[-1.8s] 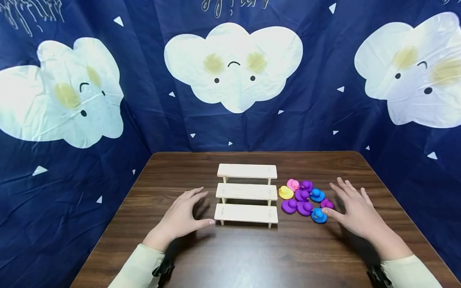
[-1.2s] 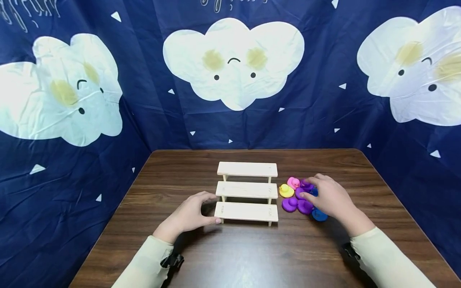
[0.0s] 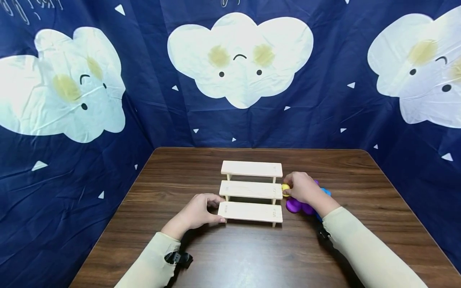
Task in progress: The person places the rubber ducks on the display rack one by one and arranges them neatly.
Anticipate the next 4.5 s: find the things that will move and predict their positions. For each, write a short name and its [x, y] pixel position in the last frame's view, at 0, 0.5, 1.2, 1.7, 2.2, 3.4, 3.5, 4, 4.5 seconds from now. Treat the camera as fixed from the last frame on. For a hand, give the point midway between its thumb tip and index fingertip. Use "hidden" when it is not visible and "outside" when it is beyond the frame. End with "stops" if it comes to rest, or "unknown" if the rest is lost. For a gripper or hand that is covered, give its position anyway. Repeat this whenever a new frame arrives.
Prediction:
yellow rubber duck: [287, 190] [286, 188] [290, 177] [290, 162] [269, 159] [232, 164] stops
right hand: [279, 188] [279, 190] [283, 178] [285, 161] [263, 160] [224, 164] [224, 165] [226, 164] [251, 162]

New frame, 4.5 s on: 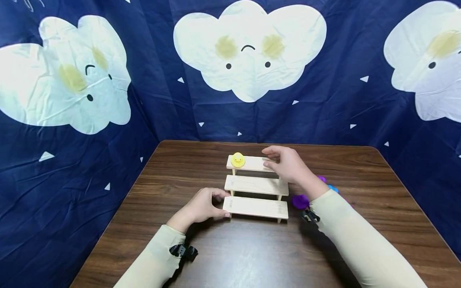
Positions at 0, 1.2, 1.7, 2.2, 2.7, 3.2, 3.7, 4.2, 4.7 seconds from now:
purple rubber duck: [321, 180] [321, 180] [321, 180] [321, 180] [321, 180] [322, 174] [313, 165] [302, 161] [287, 156]
right hand: [258, 158] [316, 174] [315, 179] [316, 179] [315, 180] [316, 172] [307, 163] [297, 158] [282, 155]

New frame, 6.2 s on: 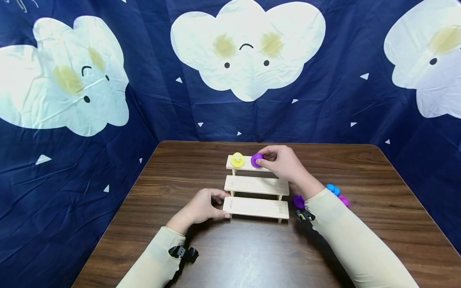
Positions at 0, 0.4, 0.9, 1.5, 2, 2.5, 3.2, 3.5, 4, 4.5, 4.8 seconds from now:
pink rubber duck: [305, 179] [305, 179] [305, 179] [305, 179] [305, 179] [305, 178] [305, 178] [305, 178] [306, 178] [304, 170] [303, 163]
right hand: [251, 159] [252, 159] [261, 158] [283, 159] [298, 171] [299, 177] [301, 177] [301, 178] [301, 177] [299, 167] [297, 160]

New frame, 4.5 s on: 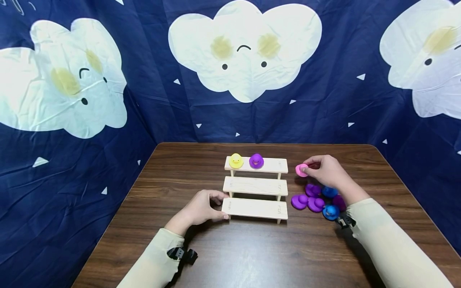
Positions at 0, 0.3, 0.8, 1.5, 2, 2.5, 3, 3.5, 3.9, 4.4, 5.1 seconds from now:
pink rubber duck: [303, 170] [301, 163] [291, 156] [276, 162] stops
right hand: [297, 168] [295, 161] [286, 153] [269, 158] [269, 161] [269, 161] [274, 158] [296, 161] [309, 168] [318, 175] [324, 189]

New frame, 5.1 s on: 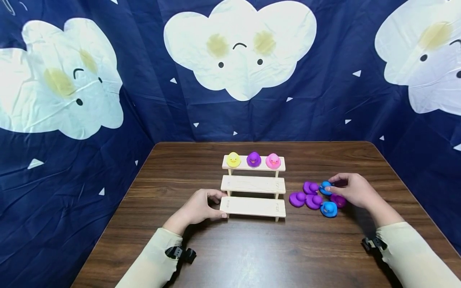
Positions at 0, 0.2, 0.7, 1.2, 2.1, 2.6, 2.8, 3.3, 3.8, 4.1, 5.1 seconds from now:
blue rubber duck: [326, 188] [326, 188] [326, 187] [327, 188] [326, 181] [320, 180] [316, 179] [302, 181] [286, 183] [273, 185] [244, 184]
right hand: [322, 186] [321, 185] [322, 186] [319, 188] [321, 181] [315, 178] [311, 179] [297, 180] [280, 183] [267, 186] [237, 184]

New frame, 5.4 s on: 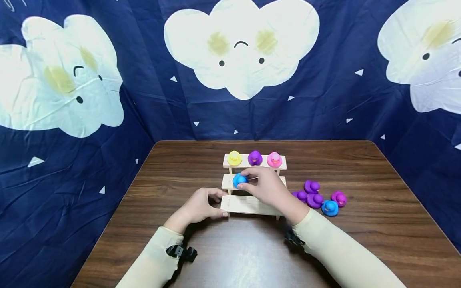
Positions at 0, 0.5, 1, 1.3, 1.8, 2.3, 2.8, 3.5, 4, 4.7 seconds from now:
right hand: [232, 181] [227, 181] [226, 182] [226, 181] [236, 182] [254, 185] [282, 186] [329, 186] [333, 199] [333, 200]

